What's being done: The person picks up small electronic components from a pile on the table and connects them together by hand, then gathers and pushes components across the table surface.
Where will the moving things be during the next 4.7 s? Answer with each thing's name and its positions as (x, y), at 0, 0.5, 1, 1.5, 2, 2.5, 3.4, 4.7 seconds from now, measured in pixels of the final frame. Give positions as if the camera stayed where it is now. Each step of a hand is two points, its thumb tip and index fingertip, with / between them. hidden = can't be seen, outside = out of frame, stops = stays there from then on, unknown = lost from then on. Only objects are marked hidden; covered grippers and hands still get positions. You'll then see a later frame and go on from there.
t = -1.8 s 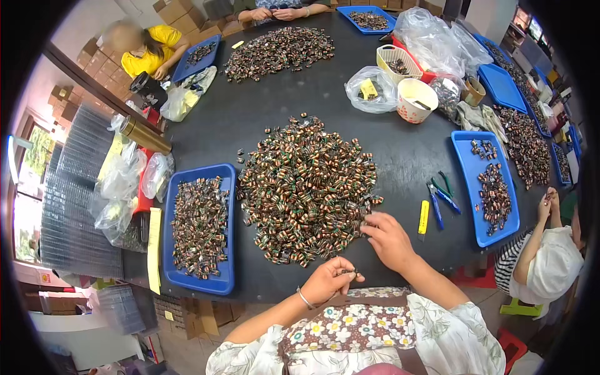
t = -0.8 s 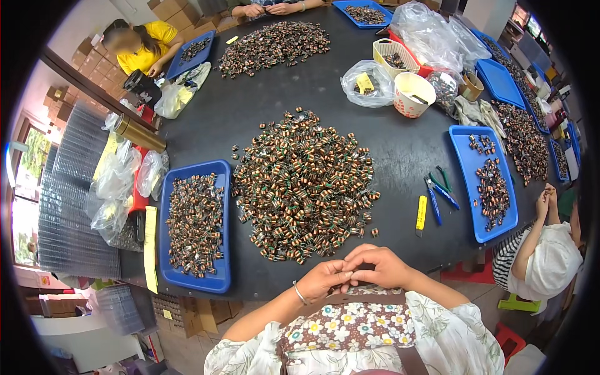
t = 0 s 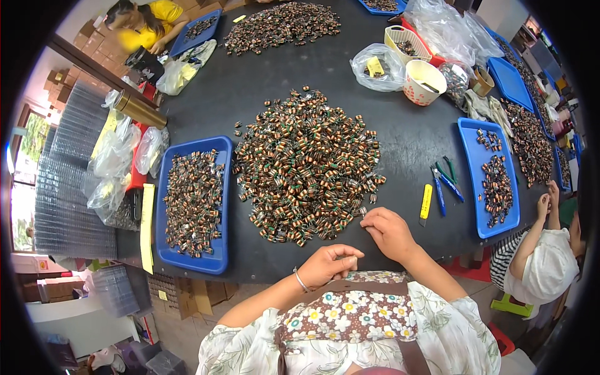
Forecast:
handful of copper coil components: (341, 267) (344, 262) (346, 258) (349, 253) (334, 274) (345, 269) (339, 253) (343, 248)
left hand: (355, 259)/(361, 255) (353, 258)/(360, 254) (352, 259)/(355, 255) (353, 255)/(353, 252) (349, 260)/(353, 261) (356, 259)/(361, 259) (352, 253)/(353, 247) (350, 250)/(348, 245)
right hand: (370, 229)/(366, 222) (369, 220)/(367, 213) (372, 223)/(373, 215) (364, 250)/(361, 244) (381, 235)/(378, 230) (363, 260)/(359, 252) (354, 252)/(360, 245) (376, 207)/(373, 202)

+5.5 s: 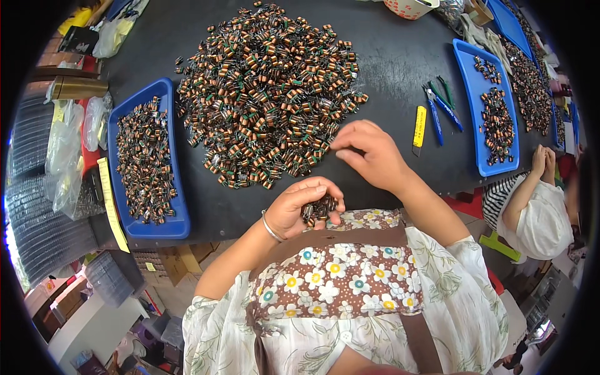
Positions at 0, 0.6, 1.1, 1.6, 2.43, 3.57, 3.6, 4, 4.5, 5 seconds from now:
handful of copper coil components: (319, 208) (318, 194) (318, 193) (320, 188) (322, 198) (310, 212) (304, 207) (105, 175) hidden hidden
small copper coil component: hidden hidden (355, 143) (346, 152) (346, 152) (346, 152) (346, 152) (346, 152) (346, 152) hidden
small copper coil component: hidden hidden hidden hidden (348, 165) (348, 165) (348, 165) (345, 172) (327, 191) hidden
left hand: (321, 186)/(335, 194) (330, 191)/(328, 187) (331, 193)/(326, 191) (329, 188)/(326, 186) (330, 202)/(334, 184) (319, 216)/(317, 210) (315, 213)/(313, 207) (108, 176)/(104, 166) (326, 196)/(329, 182) (323, 188)/(325, 181)
right hand: (339, 159)/(336, 150) (341, 178)/(339, 171) (359, 140)/(360, 131) (342, 183)/(341, 176) (341, 191)/(343, 189) (342, 206)/(347, 203) (344, 197)/(349, 195) (347, 174)/(353, 167) (340, 188)/(339, 182) (339, 186)/(337, 177)

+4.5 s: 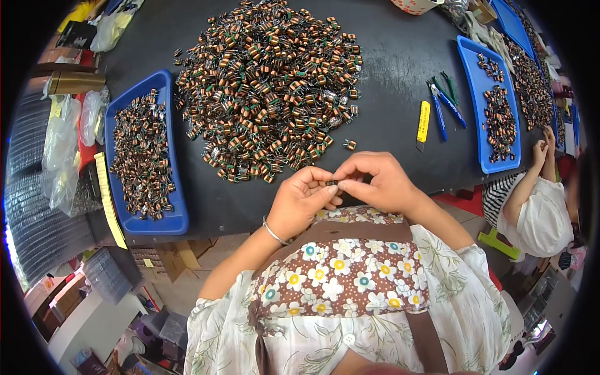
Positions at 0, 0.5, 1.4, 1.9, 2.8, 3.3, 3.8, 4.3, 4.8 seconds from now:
right hand: (344, 180)/(344, 174) (343, 178)/(342, 169) (347, 166)/(342, 158) (347, 173)/(341, 168) (366, 149)/(361, 134) (346, 181)/(346, 175) (353, 167)/(355, 160) (352, 138)/(347, 131) (342, 159)/(338, 145)

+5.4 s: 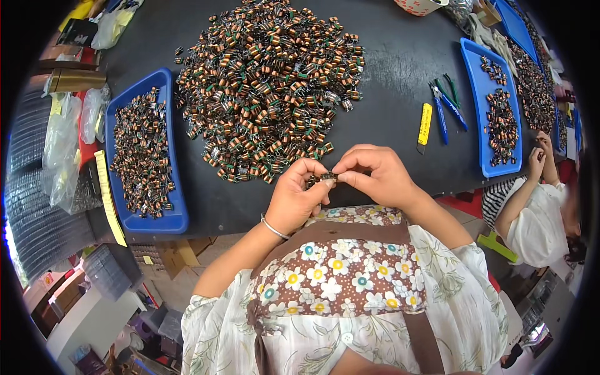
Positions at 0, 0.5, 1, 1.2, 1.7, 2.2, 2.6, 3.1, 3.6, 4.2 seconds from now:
handful of copper coil components: (321, 179) (321, 184) (315, 180) (315, 181) (319, 180) (318, 208) (315, 207) (318, 211) (321, 188) (321, 190)
left hand: (334, 181)/(326, 175) (333, 186)/(326, 179) (327, 182)/(322, 175) (326, 182)/(321, 175) (332, 183)/(326, 176) (324, 196)/(334, 197) (327, 183)/(329, 203) (332, 193)/(341, 190) (333, 189)/(334, 184) (334, 192)/(330, 189)
right hand: (343, 177)/(340, 174) (342, 187)/(340, 183) (340, 151)/(336, 145) (345, 165)/(342, 158) (340, 182)/(337, 176) (363, 42)/(345, 31) (368, 110)/(362, 99) (344, 197)/(332, 190) (359, 186)/(352, 170) (358, 187)/(360, 178)

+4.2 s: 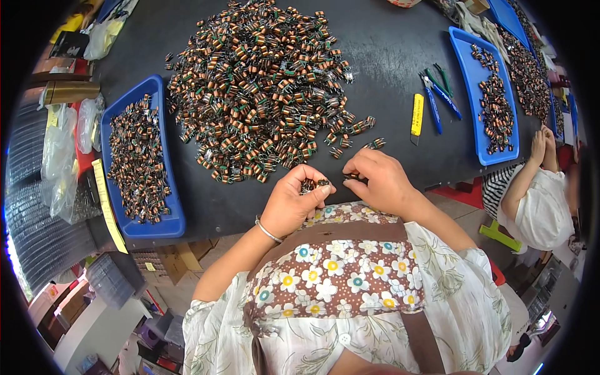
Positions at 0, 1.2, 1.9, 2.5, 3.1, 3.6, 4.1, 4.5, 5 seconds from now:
handful of copper coil components: (313, 186) (316, 187) (320, 189) (306, 214) (316, 188) stops
left hand: (327, 187)/(322, 184) (329, 189)/(327, 182) (334, 193)/(332, 188) (312, 192)/(317, 204) (329, 189)/(327, 184) (328, 186)/(324, 180) (334, 191)/(330, 186) (330, 187)/(325, 182) (330, 187)/(327, 184)
right hand: (351, 181)/(352, 171) (355, 178)/(350, 175) (345, 194)/(340, 184) (345, 176)/(341, 169) (365, 133)/(362, 121) (350, 183)/(340, 171) (354, 138)/(355, 131) (349, 177)/(345, 167) (347, 157)/(342, 147)

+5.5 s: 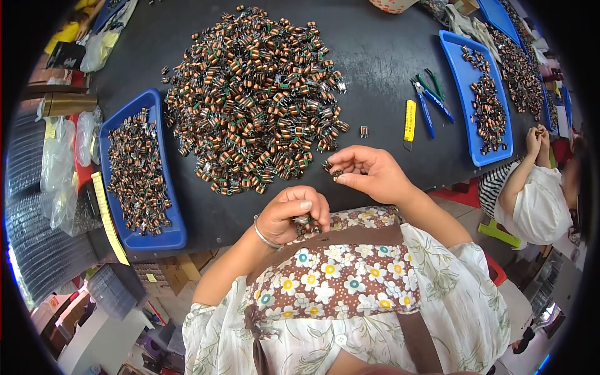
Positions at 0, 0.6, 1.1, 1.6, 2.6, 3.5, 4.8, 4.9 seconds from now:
handful of copper coil components: (306, 223) (304, 218) (265, 237) hidden hidden hidden hidden hidden
handful of copper coil components: hidden hidden hidden hidden (318, 196) (303, 193) stops
left hand: (307, 202)/(316, 214) (315, 221)/(321, 214) (268, 215)/(275, 211) (103, 205)/(95, 193) (315, 202)/(313, 196) (312, 194)/(309, 188) stops
right hand: (340, 176)/(330, 162) (368, 157)/(363, 140) (376, 154)/(374, 144) (376, 155)/(375, 147) (356, 136)/(356, 123) (333, 174)/(328, 161) (326, 184)/(320, 177) (324, 160)/(323, 150)

